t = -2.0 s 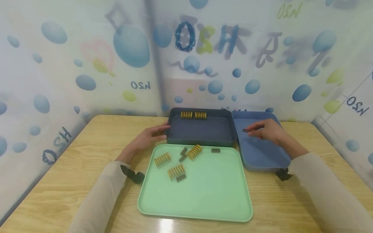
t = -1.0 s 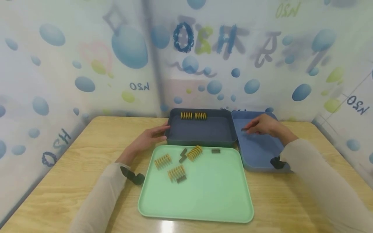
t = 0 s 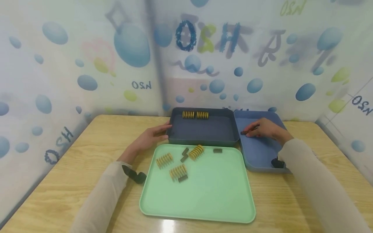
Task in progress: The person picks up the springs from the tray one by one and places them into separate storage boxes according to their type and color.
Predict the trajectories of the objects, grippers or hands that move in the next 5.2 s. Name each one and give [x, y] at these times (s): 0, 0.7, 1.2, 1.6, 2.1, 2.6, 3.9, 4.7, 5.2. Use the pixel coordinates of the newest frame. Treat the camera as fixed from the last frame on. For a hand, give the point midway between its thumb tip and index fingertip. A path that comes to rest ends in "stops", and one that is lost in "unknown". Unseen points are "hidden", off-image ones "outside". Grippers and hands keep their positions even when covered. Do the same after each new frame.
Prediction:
small brown spring: [217, 151] [217, 151] [217, 151] [217, 151] [217, 151] [217, 151] [217, 150] [215, 159] [213, 166]
right hand: [243, 134] [244, 133] [245, 129] [243, 123] [233, 129] [224, 139] [213, 153] [214, 159] [211, 167]

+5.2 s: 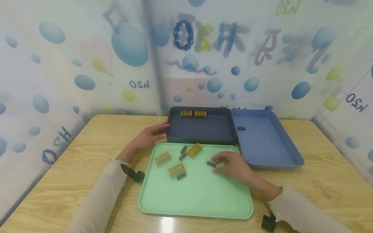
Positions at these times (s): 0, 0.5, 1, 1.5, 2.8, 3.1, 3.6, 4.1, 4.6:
small brown spring: [212, 164] [210, 167] [210, 168] [211, 167] [242, 139] [247, 138] [252, 140] stops
right hand: [209, 165] [209, 169] [209, 170] [209, 168] [241, 141] [246, 140] [251, 142] stops

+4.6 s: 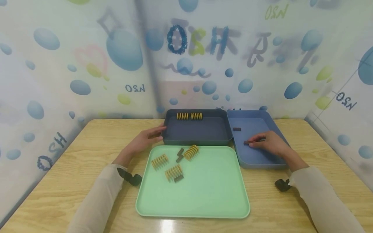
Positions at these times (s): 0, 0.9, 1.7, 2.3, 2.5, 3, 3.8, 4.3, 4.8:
right hand: [246, 144] [246, 144] [247, 141] [240, 133] [230, 131] [211, 134] [194, 144] [190, 150] [189, 153]

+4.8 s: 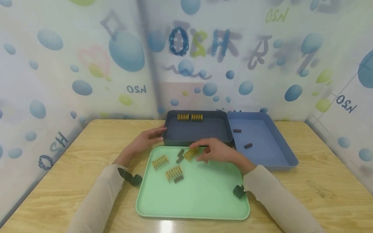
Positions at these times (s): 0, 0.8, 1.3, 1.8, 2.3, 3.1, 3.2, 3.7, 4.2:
large yellow spring: [192, 153] [198, 158] [197, 158] [196, 160] [195, 160] [191, 144] [191, 142] [189, 132] [191, 129]
right hand: [190, 154] [193, 160] [192, 160] [191, 161] [192, 161] [188, 146] [188, 143] [185, 134] [187, 131]

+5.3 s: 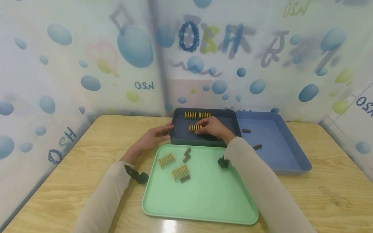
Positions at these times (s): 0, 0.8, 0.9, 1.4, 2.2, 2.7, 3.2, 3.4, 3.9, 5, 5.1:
large yellow spring: [196, 128] [196, 127] [196, 127] [194, 129] [197, 123] stops
right hand: [192, 129] [193, 124] [194, 123] [193, 129] [195, 122] [198, 120] [195, 120] [194, 122] [192, 135] [179, 171] [178, 172]

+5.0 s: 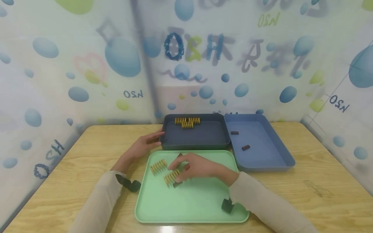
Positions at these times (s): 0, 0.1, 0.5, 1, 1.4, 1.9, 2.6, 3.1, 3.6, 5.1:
large yellow spring: [172, 177] [172, 177] [172, 177] [172, 177] [172, 178] [172, 177] [179, 155] [190, 140] [196, 131] [201, 129]
right hand: [170, 175] [169, 176] [170, 177] [170, 178] [170, 179] [169, 177] [177, 156] [187, 140] [193, 132] [197, 129]

